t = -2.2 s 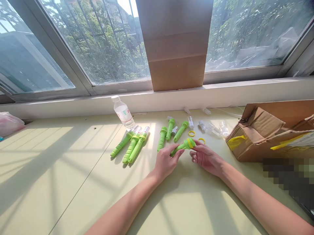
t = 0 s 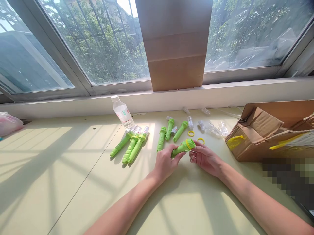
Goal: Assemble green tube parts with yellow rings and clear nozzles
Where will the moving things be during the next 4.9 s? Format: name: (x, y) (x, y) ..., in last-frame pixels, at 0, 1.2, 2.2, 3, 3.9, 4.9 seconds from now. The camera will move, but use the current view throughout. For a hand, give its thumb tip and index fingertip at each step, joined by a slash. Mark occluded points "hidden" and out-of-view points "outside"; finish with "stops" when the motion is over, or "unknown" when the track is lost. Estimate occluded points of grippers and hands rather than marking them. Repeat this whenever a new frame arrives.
left hand: (183, 153)/(180, 152) (184, 154)/(183, 150) (181, 150)/(180, 157) (184, 152)/(180, 153) (184, 156)/(178, 156) (181, 152)/(183, 159)

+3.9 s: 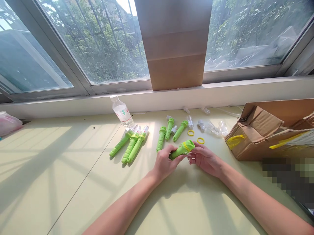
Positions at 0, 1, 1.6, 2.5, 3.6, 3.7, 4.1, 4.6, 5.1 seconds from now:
green plastic tube: (181, 150) (184, 150) (182, 152) (182, 150) (174, 156) (172, 155) stops
yellow ring: (186, 146) (187, 146) (185, 148) (186, 147) (178, 142) (175, 140) stops
left hand: (184, 155)/(178, 155) (181, 151)/(182, 159) (183, 154)/(183, 158) (183, 154)/(183, 151) (178, 144)/(181, 157) (176, 142)/(179, 155) stops
right hand: (190, 149)/(188, 147) (191, 147)/(189, 146) (190, 150)/(187, 146) (191, 148)/(188, 144) (188, 149)/(183, 145) (189, 147)/(184, 145) (189, 147)/(188, 149) (189, 147)/(186, 149) (196, 142)/(186, 147)

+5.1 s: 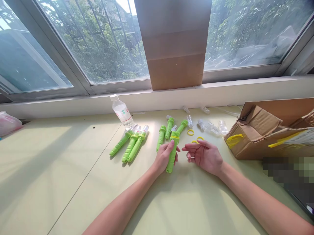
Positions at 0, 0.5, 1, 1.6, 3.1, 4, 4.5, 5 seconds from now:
green plastic tube: (173, 153) (173, 153) (174, 151) (176, 149) (167, 147) stops
yellow ring: (175, 138) (176, 138) (176, 138) (179, 139) (166, 137) (168, 137) stops
white nozzle insert with red button: (202, 125) (202, 125) (202, 125) (202, 125) (190, 133) (178, 144) stops
left hand: (175, 139)/(179, 152) (175, 140)/(179, 152) (179, 143)/(179, 150) (181, 144)/(181, 151) (174, 139)/(173, 146) (177, 142)/(176, 145) (178, 143)/(176, 146) (179, 144)/(177, 144)
right hand: (196, 141)/(186, 146) (196, 141)/(186, 143) (192, 143)/(188, 142) (199, 135)/(198, 132) (196, 132)/(198, 132) (181, 142)/(182, 145) (181, 142)/(183, 147) (183, 141)/(182, 141)

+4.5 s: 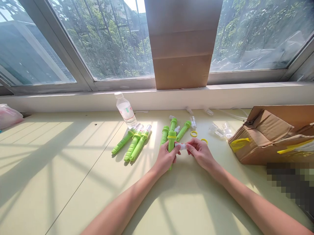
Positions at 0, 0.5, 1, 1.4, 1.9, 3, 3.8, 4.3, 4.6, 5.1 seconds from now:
green plastic tube: (171, 148) (172, 146) (171, 147) (173, 149) (174, 146) (184, 151) (183, 150) (182, 150) (181, 150) (173, 148)
yellow ring: (172, 137) (173, 139) (171, 137) (175, 139) (176, 139) (187, 146) (187, 146) (186, 145) (184, 146) (173, 145)
white nozzle insert with red button: (182, 146) (183, 144) (181, 144) (185, 145) (195, 138) (192, 141) (192, 140) (193, 138) (193, 136) (173, 134)
left hand: (182, 144)/(180, 147) (184, 145)/(181, 144) (182, 144)/(180, 145) (183, 144)/(183, 151) (179, 146)/(175, 140) (183, 156)/(184, 144) (182, 155)/(184, 143) (184, 153)/(182, 144) (183, 153)/(181, 150) (178, 149)/(174, 146)
right hand: (185, 144)/(187, 148) (187, 143)/(186, 143) (187, 143)/(185, 140) (190, 138)/(186, 144) (201, 133)/(196, 135) (197, 134)/(193, 135) (193, 136)/(192, 137) (197, 137)/(194, 130) (197, 139)/(189, 136) (195, 138)/(190, 136)

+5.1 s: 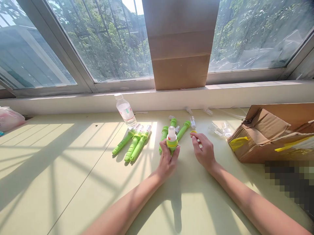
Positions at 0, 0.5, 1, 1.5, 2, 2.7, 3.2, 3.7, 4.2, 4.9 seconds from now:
green plastic tube: (172, 148) (176, 147) (178, 147) stops
yellow ring: (172, 144) (176, 143) (179, 142) (178, 141) (179, 142) (179, 142) (180, 142) (177, 141) (182, 138) (183, 139)
white nozzle insert with red button: (172, 134) (176, 134) (180, 132) (177, 130) (180, 131) (180, 131) (180, 131) (179, 131) (185, 127) (188, 129)
clear plastic cap: (212, 128) (212, 128) (212, 128) hidden hidden (198, 124) (191, 115) (176, 129) (185, 125) (188, 127)
left hand: (177, 148)/(173, 146) (183, 149)/(181, 148) (184, 150)/(184, 144) (186, 151)/(186, 148) (186, 152)/(187, 149) (186, 151)/(186, 150) (186, 151)/(187, 147) (187, 152)/(185, 141) (185, 151)/(184, 150) (185, 149)/(184, 153)
right hand: (194, 137)/(189, 136) (194, 137)/(189, 135) (198, 132)/(194, 131) (194, 131)/(191, 127) (194, 131)/(190, 127) (196, 124)/(196, 116) (196, 117)/(199, 107) (177, 131)/(175, 116) (178, 125)/(182, 117) (182, 123)/(185, 119)

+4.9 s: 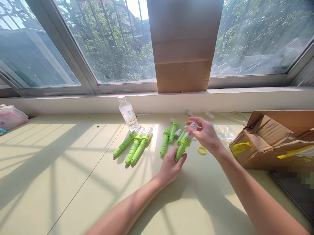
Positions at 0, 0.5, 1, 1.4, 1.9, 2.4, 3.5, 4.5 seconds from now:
green plastic tube: (181, 151) (183, 153) (180, 151) (182, 158) (186, 167) (186, 160) (184, 170) (182, 167)
yellow ring: (185, 142) (187, 145) (183, 143) (187, 148) (193, 152) (191, 152) (191, 159) (187, 159)
white nozzle insert with red button: (190, 133) (193, 135) (189, 133) (193, 138) (199, 140) (198, 139) hidden hidden
clear plastic cap: (190, 131) (193, 134) (190, 132) (194, 137) (199, 139) (198, 139) (198, 149) (194, 149)
left hand: (187, 154)/(185, 157) (188, 156)/(186, 158) (188, 153)/(183, 159) (187, 151)/(183, 167) (189, 155)/(189, 174) (196, 160)/(187, 171) (194, 180)/(183, 183) (188, 181)/(177, 178)
right hand: (185, 126)/(187, 123) (187, 127)/(192, 132) (186, 127)/(189, 129) (190, 125)/(189, 127) (198, 121)/(198, 128) (192, 121)/(199, 132) (196, 126)/(209, 139) (192, 127)/(205, 141)

